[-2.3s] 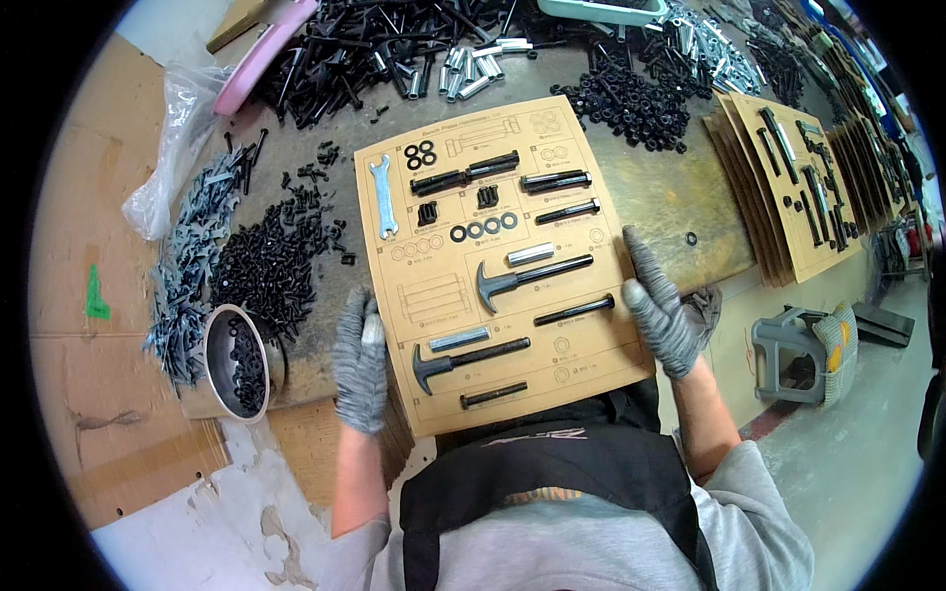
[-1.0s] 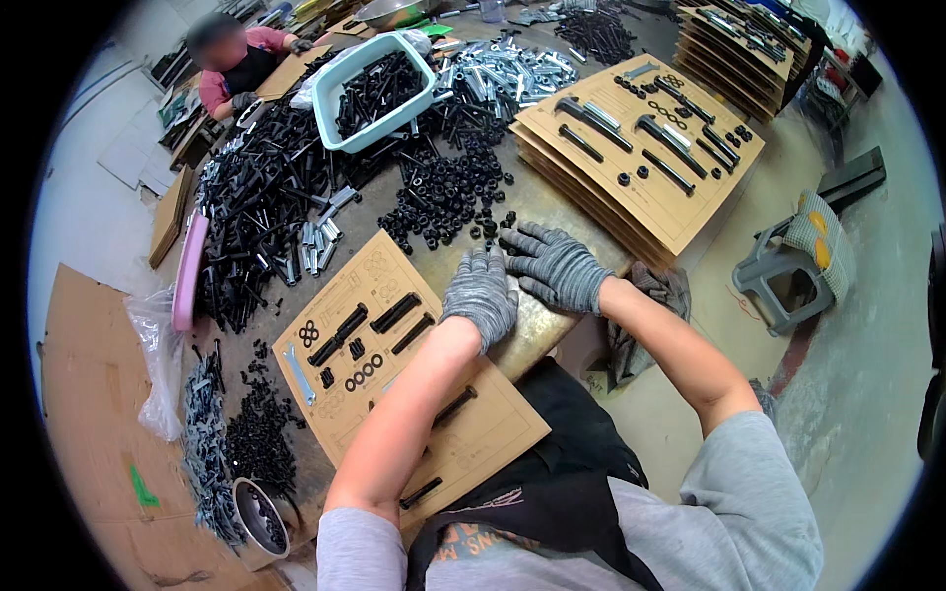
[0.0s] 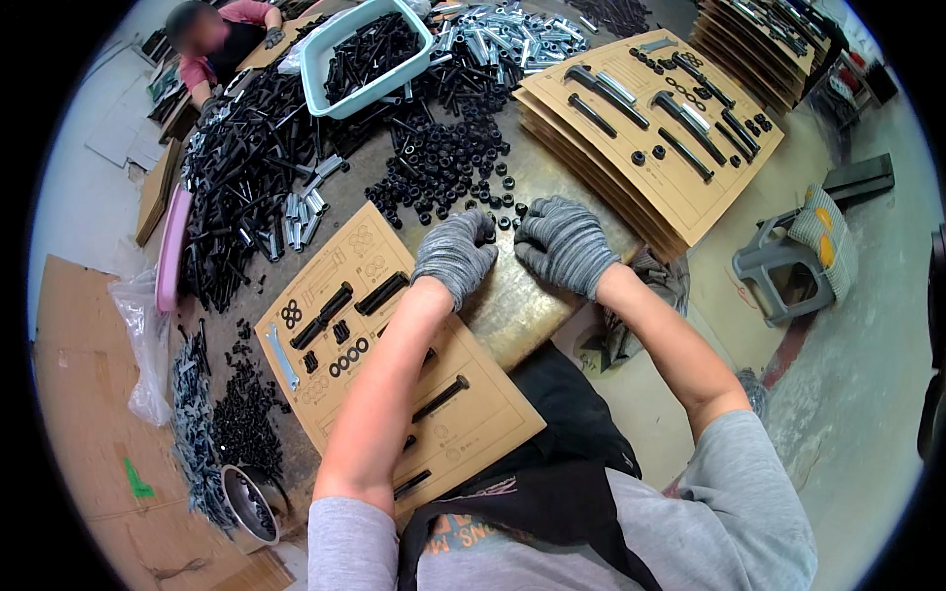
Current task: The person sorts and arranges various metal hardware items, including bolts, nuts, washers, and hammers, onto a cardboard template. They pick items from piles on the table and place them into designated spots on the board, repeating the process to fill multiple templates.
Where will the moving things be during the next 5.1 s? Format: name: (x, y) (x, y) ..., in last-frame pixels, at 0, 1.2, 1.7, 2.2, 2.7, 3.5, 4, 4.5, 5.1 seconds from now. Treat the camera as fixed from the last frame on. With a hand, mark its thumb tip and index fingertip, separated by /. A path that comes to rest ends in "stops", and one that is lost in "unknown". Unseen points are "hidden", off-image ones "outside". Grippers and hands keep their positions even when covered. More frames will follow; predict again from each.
pair of black nuts: (486, 233) (351, 243) (352, 241) (352, 245) (352, 245) (352, 245) (360, 240) (353, 244) (353, 244)
pair of black nuts: (520, 225) (500, 222) (366, 224) (365, 236) (365, 236) (365, 236) (373, 232) (362, 236) (362, 236)
pair of black nuts: hidden hidden hidden hidden (472, 214) (407, 239) (395, 262) (389, 265) (372, 266)
left hand: (492, 248)/(484, 231) (365, 259)/(361, 232) (371, 254)/(359, 231) (368, 261)/(351, 226) (348, 265)/(337, 239) (340, 263)/(334, 244) (369, 253)/(355, 234) (373, 273)/(365, 259) (319, 325)/(312, 309)
right hand: (522, 248)/(529, 236) (518, 238)/(517, 230) (377, 226)/(384, 216) (506, 159)/(502, 157) (473, 216)/(474, 208) (397, 253)/(399, 239) (387, 236)/(391, 223) (396, 259)/(401, 245) (582, 226)/(583, 216)

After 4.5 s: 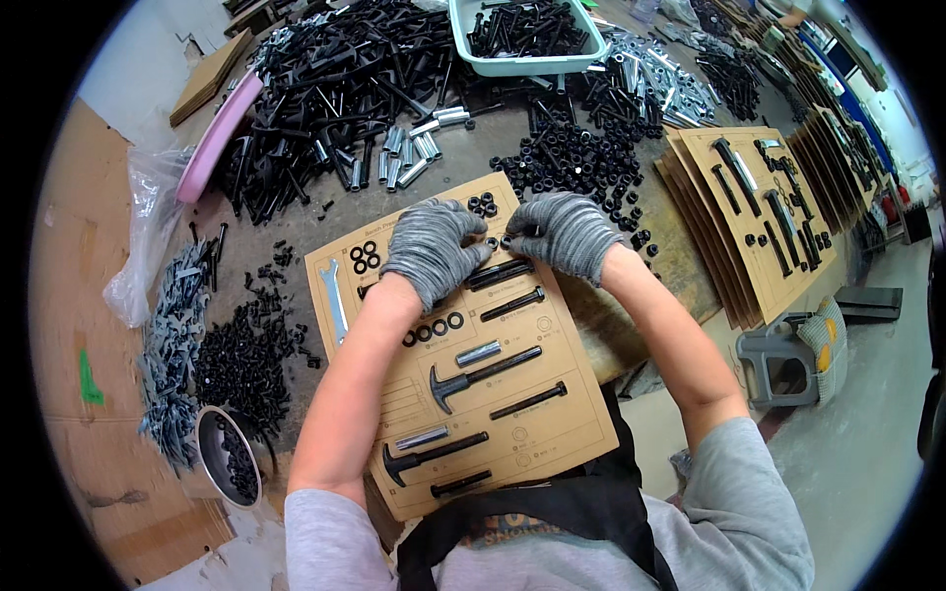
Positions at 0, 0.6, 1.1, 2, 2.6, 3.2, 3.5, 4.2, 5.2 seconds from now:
black hex nut: hidden hidden (649, 295) (543, 315) (538, 329) stops
black hex nut: hidden hidden hidden hidden hidden (558, 402) (515, 460) stops
left hand: (484, 246)/(475, 227) (409, 281)/(405, 260) (299, 384)/(295, 375) (313, 408)/(309, 401) (310, 411)/(305, 403) (311, 407)/(308, 398) (303, 405)/(298, 395) (619, 246)/(616, 225) (626, 248)/(625, 234)
right hand: (513, 241)/(517, 228) (684, 276)/(684, 267) (654, 272)/(659, 272) (549, 321)/(551, 308) (592, 334)/(594, 313) (571, 401)/(568, 388) (544, 438)/(546, 418) (644, 231)/(648, 229) (636, 256)/(638, 242)

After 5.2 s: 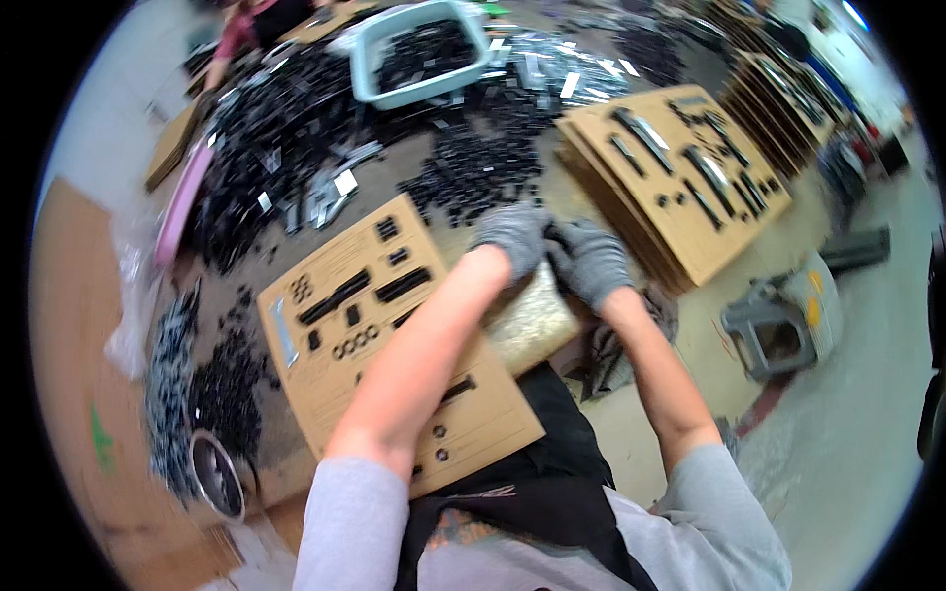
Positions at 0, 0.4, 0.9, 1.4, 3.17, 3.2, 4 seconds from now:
cardboard template filled with hardware: (384, 343) (384, 343) (384, 343) (384, 343) (389, 362) (388, 358) (637, 158)
few black nuts: (538, 229) (440, 283) (306, 364) (323, 360) (323, 327) stops
few black nuts: (553, 236) (568, 248) (347, 348) (342, 352) (343, 326) stops
left hand: (548, 240)/(548, 227) (539, 242)/(539, 229) (306, 370)/(301, 358) (326, 367)/(318, 353) (311, 470)/(308, 462) (309, 467)/(306, 460) (433, 138)/(443, 136)
right hand: (555, 245)/(558, 231) (566, 249)/(569, 242) (351, 351)/(351, 339) (344, 353)/(344, 341) (494, 221)/(489, 212) (499, 220)/(493, 210) (751, 146)/(749, 141)

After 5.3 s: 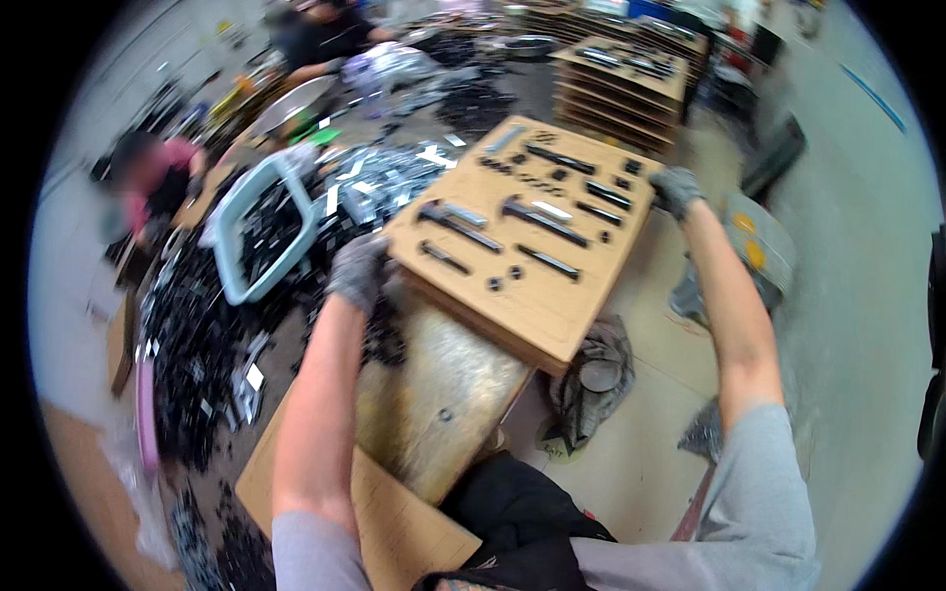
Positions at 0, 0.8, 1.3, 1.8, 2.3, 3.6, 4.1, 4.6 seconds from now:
cardboard template filled with hardware: (525, 229) (491, 245) stops
printed cardboard template: (377, 517) (377, 517) (377, 517) (368, 479) (352, 510) stops
pair of black bolts: hidden hidden hidden (396, 207) (310, 480) (288, 494) stops
black hex nut: hidden hidden hidden hidden hidden (304, 460) (336, 458) (319, 432)
left hand: (380, 239)/(383, 235) (277, 557)/(269, 550) (300, 569)/(292, 561) (303, 558)/(297, 553) (287, 549)/(274, 537) (290, 503)/(282, 494) stops
right hand: (641, 176)/(645, 181) (337, 285)/(346, 269) (346, 256)/(357, 237) (373, 242)/(376, 231) (319, 481)/(313, 469) (297, 438)/(297, 429) (341, 461)/(343, 452) (322, 313)/(330, 297)

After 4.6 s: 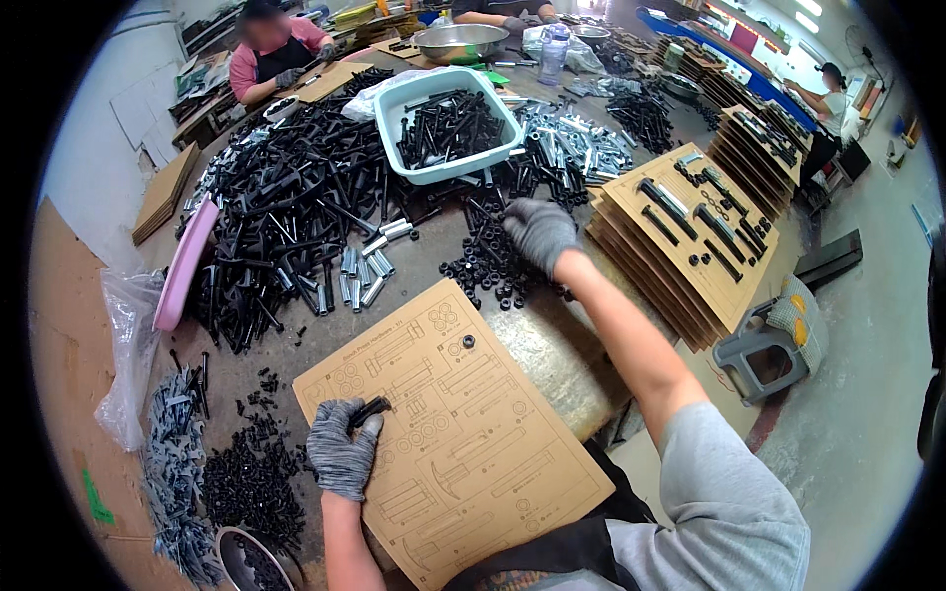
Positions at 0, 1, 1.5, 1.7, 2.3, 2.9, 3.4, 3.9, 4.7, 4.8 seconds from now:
handful of small black screws: hidden hidden hidden hidden hidden hidden (252, 463) (253, 460) (397, 427) (424, 439)
left hand: (376, 423)/(359, 408) (381, 414)/(365, 401) (380, 412)/(365, 398) (380, 413)/(365, 399) (382, 411)/(367, 396) (382, 406)/(373, 394) (292, 452)/(259, 443) (258, 450)/(250, 454) (389, 410)/(381, 414) (411, 417)/(400, 413)
right hand: (500, 226)/(507, 215) (419, 373)/(418, 357) (420, 350)/(422, 336) (422, 351)/(425, 335) (428, 379)/(420, 362) (415, 383)/(406, 370) (454, 379)/(436, 357) (469, 399)/(460, 392) (452, 410)/(447, 398) (452, 419)/(446, 405)

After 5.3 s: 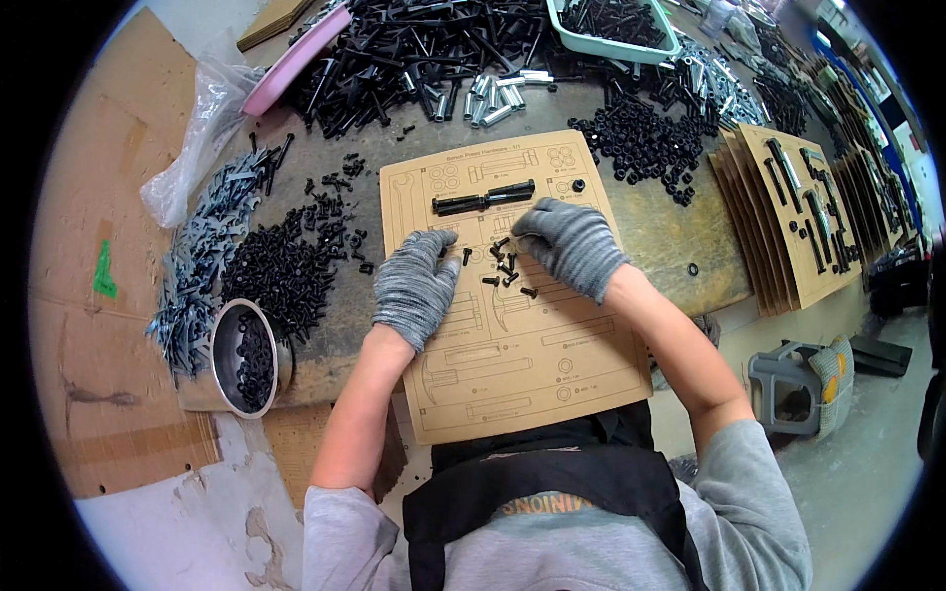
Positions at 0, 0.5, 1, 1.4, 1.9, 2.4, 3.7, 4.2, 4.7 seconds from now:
handful of small black screws: (504, 266) (504, 266) (504, 266) (506, 272) (501, 261) (503, 229) hidden (502, 223) (502, 223)
left hand: (454, 260)/(449, 240) (493, 225)/(495, 213) (474, 244)/(479, 233) (494, 258)/(492, 252) (487, 252)/(479, 242) (503, 245)/(493, 215) (453, 255)/(442, 242) (478, 264)/(475, 244) (440, 254)/(430, 251)
right hand: (526, 241)/(519, 230) (520, 224)/(520, 215) (510, 222)/(513, 217) (515, 254)/(522, 247) (501, 224)/(508, 217) (519, 223)/(520, 217) (479, 243)/(485, 238) (525, 261)/(529, 252) (527, 276)/(527, 265)

